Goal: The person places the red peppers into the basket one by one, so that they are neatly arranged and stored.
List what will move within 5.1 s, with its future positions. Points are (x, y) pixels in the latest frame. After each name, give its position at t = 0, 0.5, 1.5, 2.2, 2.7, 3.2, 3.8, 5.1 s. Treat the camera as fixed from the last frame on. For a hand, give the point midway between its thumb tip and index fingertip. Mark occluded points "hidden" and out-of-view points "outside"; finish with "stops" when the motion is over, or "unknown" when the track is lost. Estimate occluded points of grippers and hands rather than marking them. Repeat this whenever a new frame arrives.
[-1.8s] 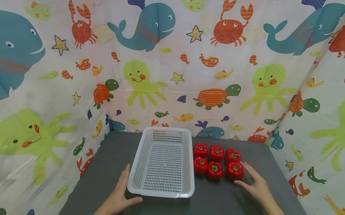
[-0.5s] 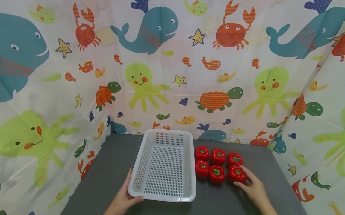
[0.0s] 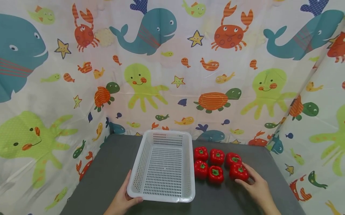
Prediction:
red bell pepper: (239, 173) (239, 167) (212, 158) (196, 154) (187, 149) (177, 143) (167, 140) (158, 144)
right hand: (238, 169) (237, 162) (212, 155) (198, 150) (190, 146) (180, 141) (169, 137) (161, 141)

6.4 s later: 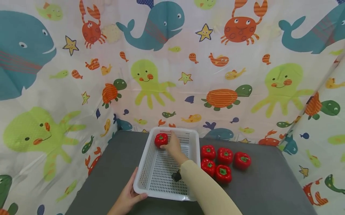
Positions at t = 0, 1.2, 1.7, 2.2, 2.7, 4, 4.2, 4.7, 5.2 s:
red bell pepper: (223, 174) (223, 174) (223, 174) (223, 174) (223, 174) (222, 174) (225, 174) (226, 164) (213, 153)
right hand: (167, 137) (179, 140) (185, 146) (200, 152) (215, 160) (225, 174) (229, 173) (231, 163) (218, 151)

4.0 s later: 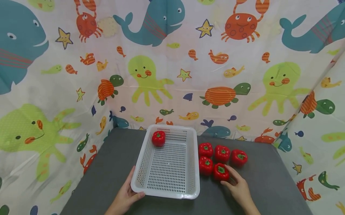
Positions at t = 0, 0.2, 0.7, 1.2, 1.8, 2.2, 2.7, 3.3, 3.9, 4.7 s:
red bell pepper: (221, 172) (224, 172) (226, 162) (213, 152) (199, 141) (192, 136) (185, 134) (179, 133) (175, 136) (172, 139)
right hand: (223, 171) (226, 171) (229, 160) (217, 150) (203, 139) (197, 134) (190, 132) (183, 132) (179, 135) (177, 138)

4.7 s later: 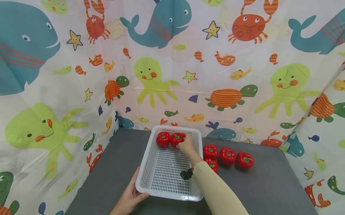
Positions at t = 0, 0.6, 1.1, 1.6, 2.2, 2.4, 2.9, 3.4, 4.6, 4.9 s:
right hand: (181, 139) (181, 141) (181, 139) (185, 133) (188, 125) (191, 127) (203, 135) (212, 148) (213, 164) (215, 164)

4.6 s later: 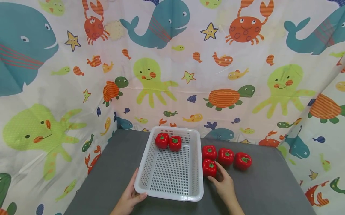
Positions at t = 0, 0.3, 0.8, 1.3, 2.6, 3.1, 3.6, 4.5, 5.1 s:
red bell pepper: (210, 168) (211, 169) (216, 166) (215, 160) (184, 143) (175, 137) (165, 142) (160, 151) (159, 152)
right hand: (212, 167) (214, 168) (220, 165) (219, 159) (189, 141) (179, 136) (169, 142) (164, 150) (163, 150)

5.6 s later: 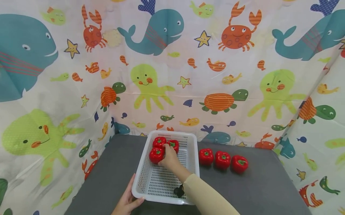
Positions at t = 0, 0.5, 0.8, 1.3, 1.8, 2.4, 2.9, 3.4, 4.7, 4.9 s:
right hand: (162, 153) (169, 148) (177, 148) (185, 150) (196, 157) (211, 164) (229, 166) (244, 166) (242, 163) (243, 163)

